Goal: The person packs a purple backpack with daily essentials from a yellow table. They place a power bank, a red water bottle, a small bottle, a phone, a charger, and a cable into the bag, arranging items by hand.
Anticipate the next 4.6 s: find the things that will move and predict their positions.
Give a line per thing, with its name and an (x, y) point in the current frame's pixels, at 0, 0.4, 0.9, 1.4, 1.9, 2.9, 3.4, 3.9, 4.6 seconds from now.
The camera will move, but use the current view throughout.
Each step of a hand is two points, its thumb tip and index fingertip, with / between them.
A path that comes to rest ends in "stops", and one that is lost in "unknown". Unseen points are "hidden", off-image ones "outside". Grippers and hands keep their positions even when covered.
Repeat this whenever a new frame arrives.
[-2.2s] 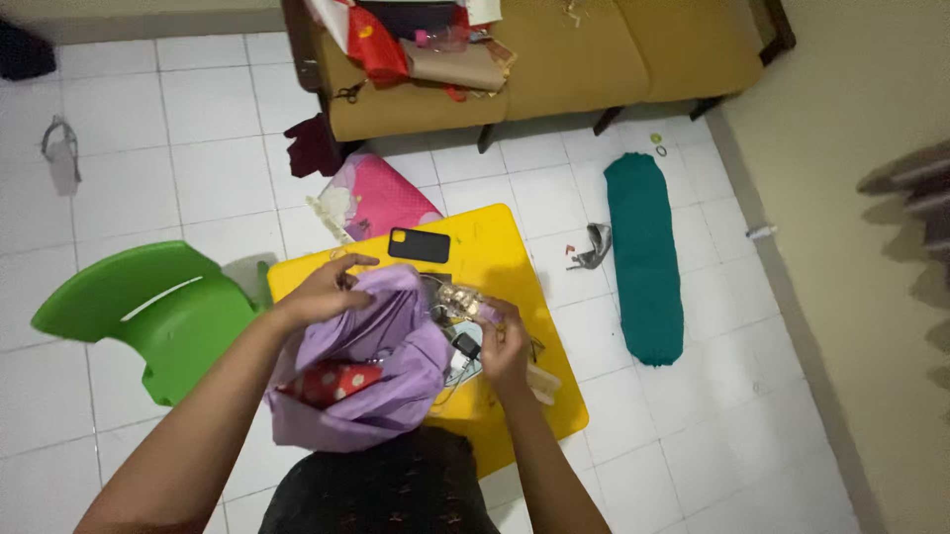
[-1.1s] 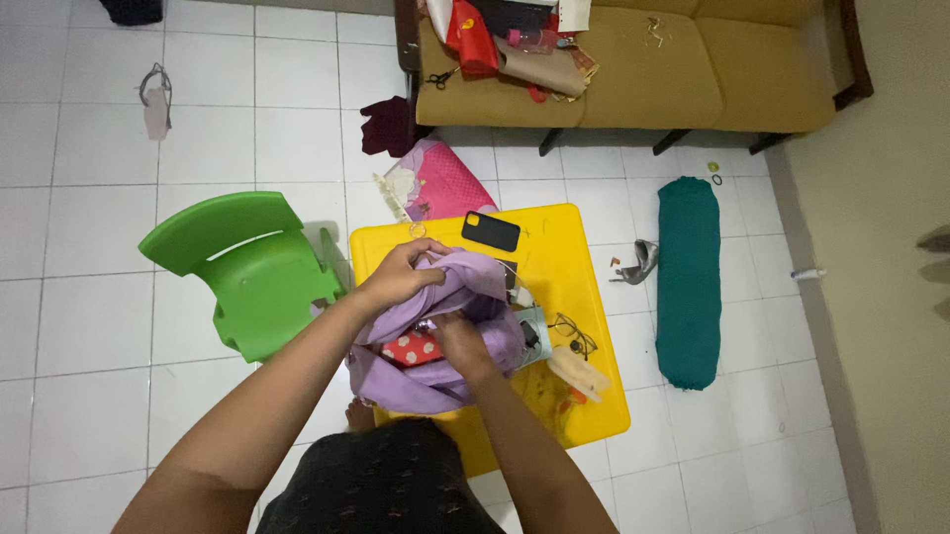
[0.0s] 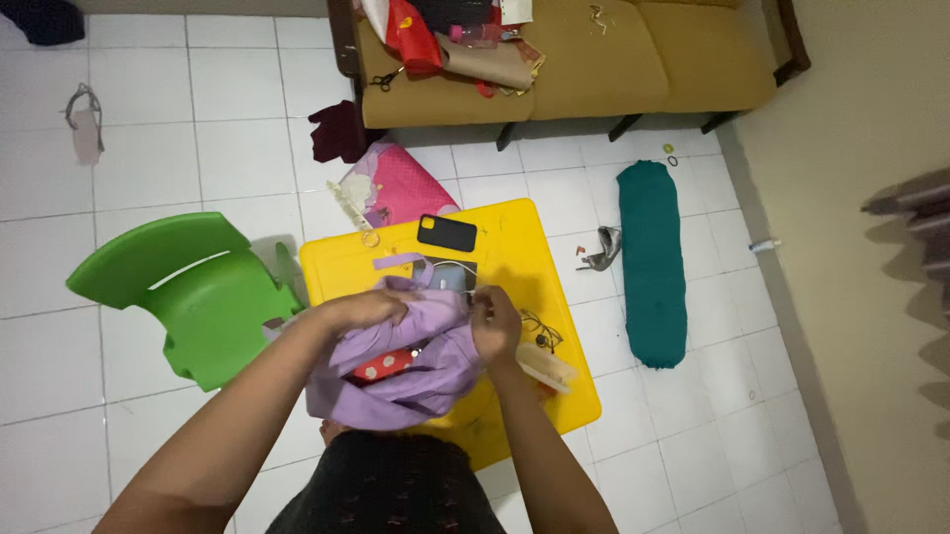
purple backpack: (395, 357) (391, 357) (396, 347) (392, 348) (392, 343) (383, 337) stops
blue-gray power bank: (448, 279) (448, 279) (438, 286) (435, 290) (450, 284) (487, 293) (390, 329) (384, 323) (398, 303)
left hand: (399, 318)/(421, 306) (399, 337)/(437, 323) (406, 336)/(442, 324) (407, 340)/(445, 328) (399, 333)/(439, 316) (372, 269)/(384, 257) (378, 271)/(385, 269) (384, 278)/(401, 269) (382, 277)/(402, 263)
right hand: (479, 301)/(477, 294) (456, 281)/(459, 266) (450, 301)/(442, 284) (454, 294)/(452, 283) (458, 304)/(462, 284) (485, 315)/(506, 286) (415, 350)/(389, 340) (395, 327)/(380, 304) (377, 336)/(363, 316)

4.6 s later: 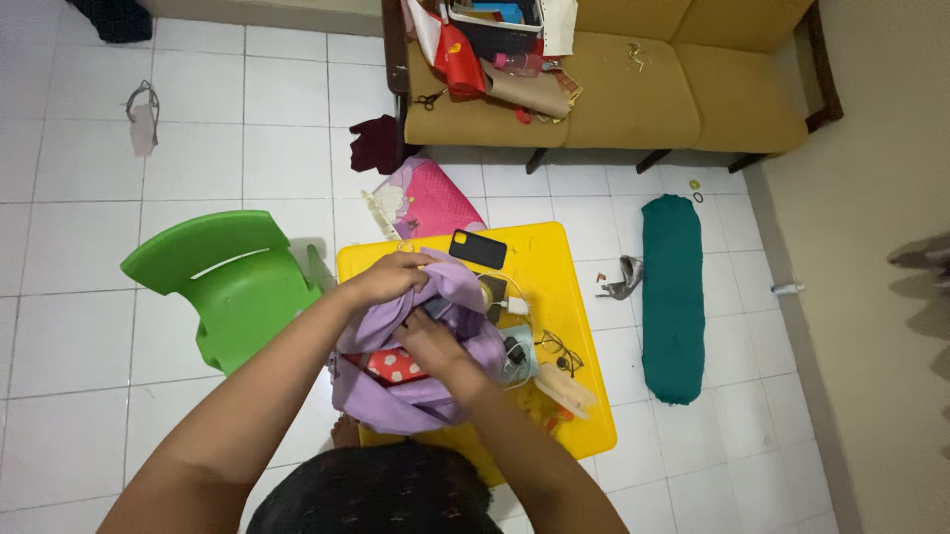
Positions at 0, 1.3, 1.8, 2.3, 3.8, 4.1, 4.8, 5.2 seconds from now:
black phone case with patterned back: (478, 248) (478, 248) (478, 248) (478, 248) (521, 267) (507, 323) (443, 331) (438, 330)
left hand: (420, 282)/(439, 271) (427, 316)/(446, 294) (430, 335)/(439, 281) (434, 330)/(435, 296) (407, 276)/(404, 285) (411, 277)/(408, 286) (422, 285)/(419, 291) (420, 283)/(418, 290)
right hand: (407, 340)/(395, 320) (485, 294)/(491, 291) (474, 298)/(480, 284) (468, 291)/(478, 274) (531, 287)/(539, 276) (533, 323)/(537, 317) (469, 325)/(471, 320) (459, 320)/(463, 317)

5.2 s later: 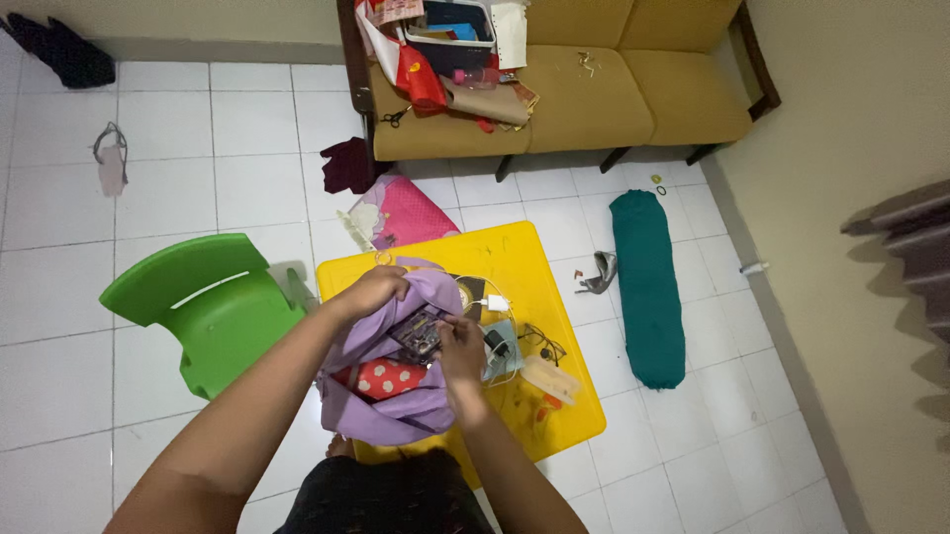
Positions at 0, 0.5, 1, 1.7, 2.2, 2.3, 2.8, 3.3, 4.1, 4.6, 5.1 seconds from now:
left hand: (401, 291)/(400, 297) (399, 292)/(397, 298) (400, 293)/(399, 300) (403, 294)/(402, 302) (405, 300)/(403, 305) (407, 300)/(405, 306) (412, 313)/(414, 314) (401, 289)/(400, 296) (419, 301)/(422, 307) (424, 306)/(429, 307) (415, 294)/(418, 301)
right hand: (441, 323)/(445, 319) (441, 341)/(443, 335) (412, 338)/(415, 317) (392, 340)/(396, 325) (396, 360)/(392, 342) (408, 356)/(401, 337) (444, 350)/(466, 336) (436, 372)/(432, 378) (457, 383)/(449, 388) (450, 374)/(450, 381) (441, 363)/(447, 344)

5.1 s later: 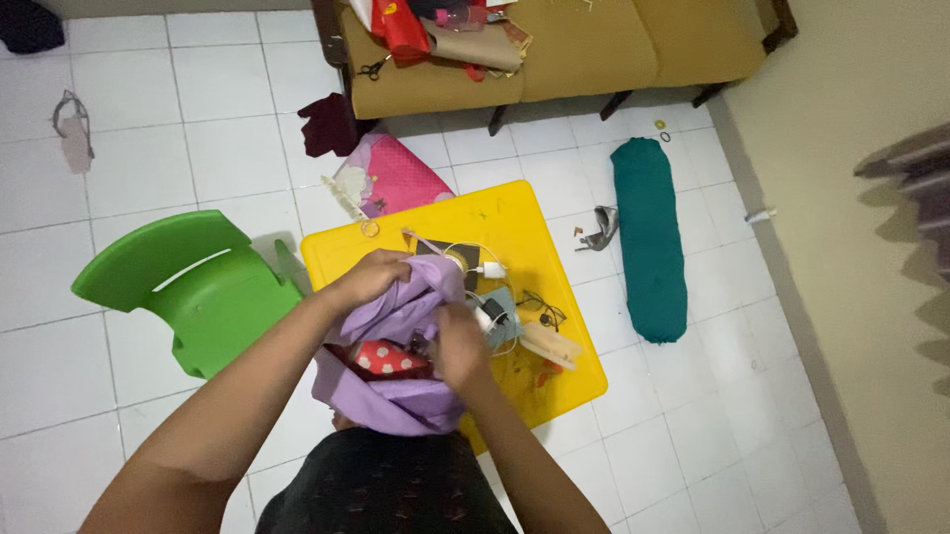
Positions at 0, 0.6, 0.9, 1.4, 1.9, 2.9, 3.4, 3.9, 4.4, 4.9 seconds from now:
purple backpack: (392, 347) (393, 349) (394, 346) (394, 339) (388, 336) (394, 350) (400, 360) (399, 357) (404, 370) (405, 375)
red polka-dot water bottle: (386, 359) (353, 361) (356, 359) (405, 338) (433, 346) (454, 386) (431, 389) stops
left hand: (406, 275)/(409, 281) (410, 273)/(410, 280) (412, 273)/(420, 268) (415, 267)/(421, 259) (411, 291)/(399, 234) (392, 287)/(401, 254) (406, 290)/(419, 262) (404, 282)/(411, 260) (410, 325)/(428, 309) (413, 372)/(432, 346)
right hand: (437, 344)/(443, 324) (363, 378)/(374, 351) (375, 378)/(375, 353) (402, 365)/(429, 309) (422, 371)/(450, 328) (454, 412)/(470, 368) (429, 418)/(431, 365) (417, 404)/(434, 352) (466, 341)/(489, 321) (465, 333)/(448, 335)

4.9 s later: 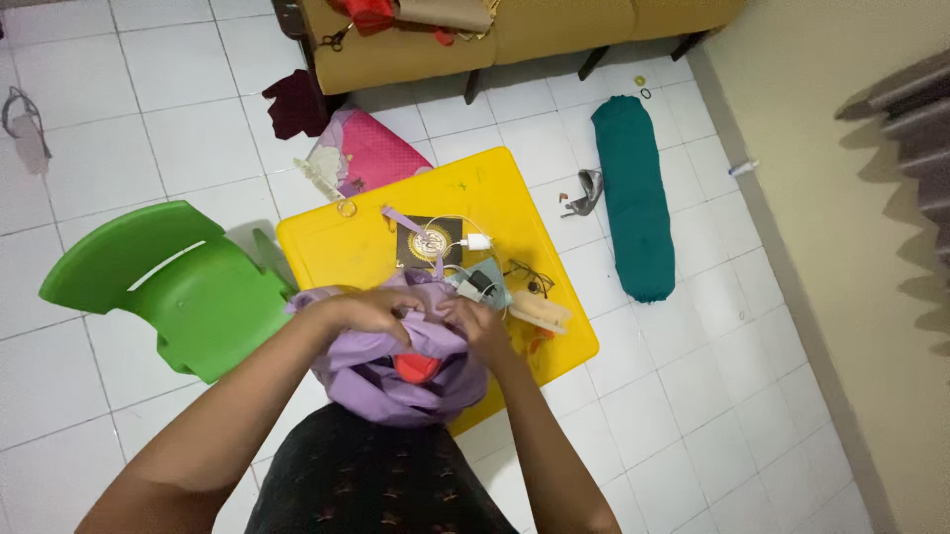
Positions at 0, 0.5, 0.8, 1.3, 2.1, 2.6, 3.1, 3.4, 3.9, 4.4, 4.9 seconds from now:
purple backpack: (398, 350) (395, 339) (398, 339) (397, 351) (404, 356) (400, 340) (401, 327) (406, 326) (391, 314) stops
dark book with gold emblem: (429, 242) (429, 242) (429, 242) (429, 242) (442, 236) (437, 223) (458, 214) (477, 231) (432, 296) (355, 305) (365, 305)
left hand: (405, 347)/(424, 319) (415, 285)/(408, 267) (417, 275)/(406, 267) (432, 285)/(399, 252) (439, 281)/(407, 254) (433, 291)/(405, 271) (398, 398)/(411, 312) (388, 347)/(390, 311) (365, 250)/(361, 237) stops
right hand: (456, 304)/(439, 307) (426, 293)/(432, 299) (425, 278)/(435, 281) (415, 253)/(409, 249) (431, 252)/(425, 215) (443, 233)/(447, 222) (462, 227)/(478, 213) (487, 243)/(507, 225) (448, 308)/(456, 283) (378, 309)/(380, 295) (390, 312)/(390, 295)

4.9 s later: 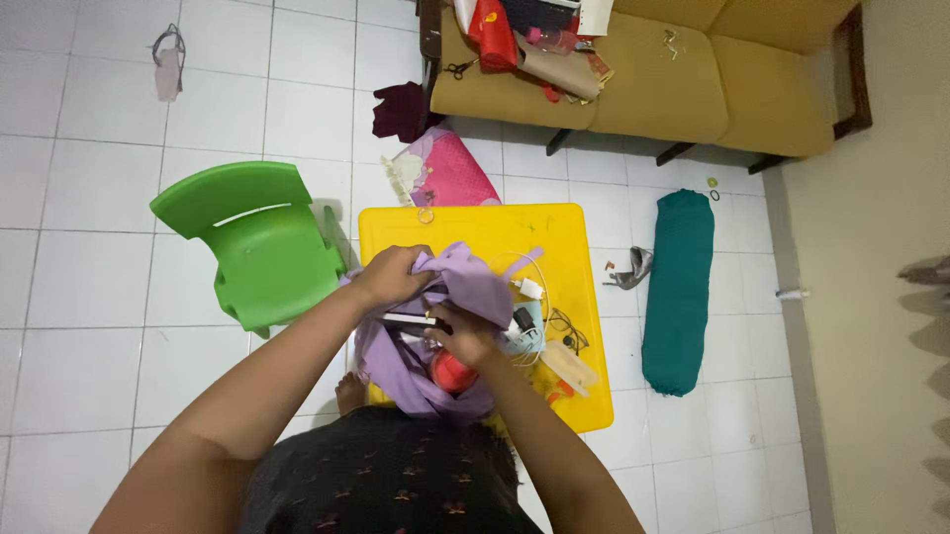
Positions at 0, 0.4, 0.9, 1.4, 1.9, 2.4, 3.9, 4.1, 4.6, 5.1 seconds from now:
dark book with gold emblem: (413, 322) (411, 326) (428, 334) (430, 329) (421, 331) (416, 327) hidden hidden hidden hidden
black charger: (522, 317) (522, 317) (522, 317) (522, 317) (522, 317) (522, 317) (522, 317) (525, 332) (508, 336) (524, 327)
left hand: (435, 276)/(432, 265) (434, 278)/(431, 266) (436, 281)/(432, 268) (437, 288)/(434, 271) (438, 287)/(432, 268) (435, 285)/(432, 265) (452, 351)/(462, 342) (450, 353)/(459, 350) (453, 356)/(452, 348) (454, 348)/(466, 339)
right hand: (429, 335)/(434, 319) (436, 337)/(423, 307) (452, 307)/(452, 289) (455, 329)/(458, 291) (443, 326)/(449, 331) (442, 338)/(440, 325) (531, 352)/(529, 350) (520, 351)/(522, 345) (513, 345)/(518, 328) (516, 334)/(528, 324)

